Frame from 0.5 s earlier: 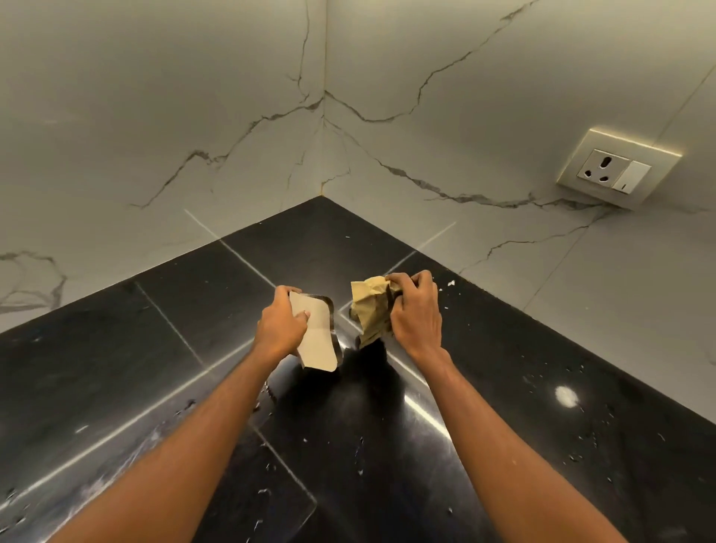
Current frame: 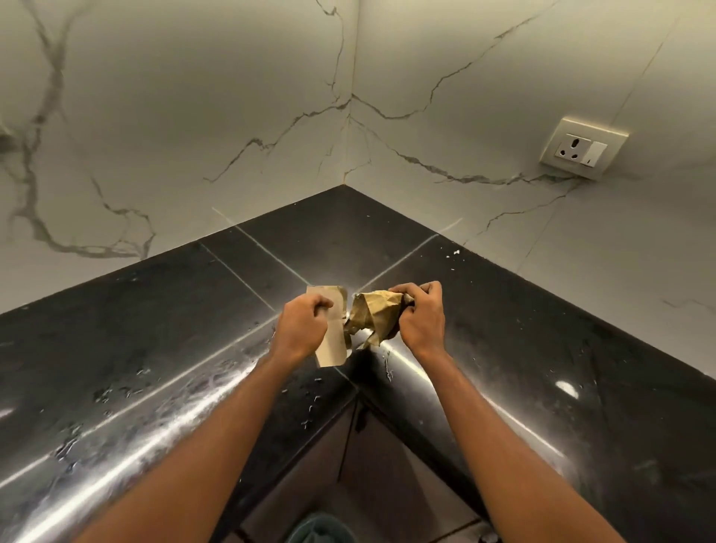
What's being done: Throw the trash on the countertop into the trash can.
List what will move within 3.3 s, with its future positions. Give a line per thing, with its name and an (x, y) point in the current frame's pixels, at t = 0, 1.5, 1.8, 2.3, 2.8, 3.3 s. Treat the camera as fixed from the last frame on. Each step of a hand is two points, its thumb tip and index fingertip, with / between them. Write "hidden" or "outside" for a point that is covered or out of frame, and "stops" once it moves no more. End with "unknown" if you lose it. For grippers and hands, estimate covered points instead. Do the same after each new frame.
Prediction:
flat beige cardboard piece: (331, 327) outside outside outside outside hidden
crumpled brown paper: (377, 315) outside outside outside outside outside
left hand: (317, 308)/(331, 301) outside/(295, 501) outside/(298, 512) outside/(300, 526) outside outside
right hand: (413, 306)/(395, 292) (375, 540)/(374, 537) outside outside outside outside

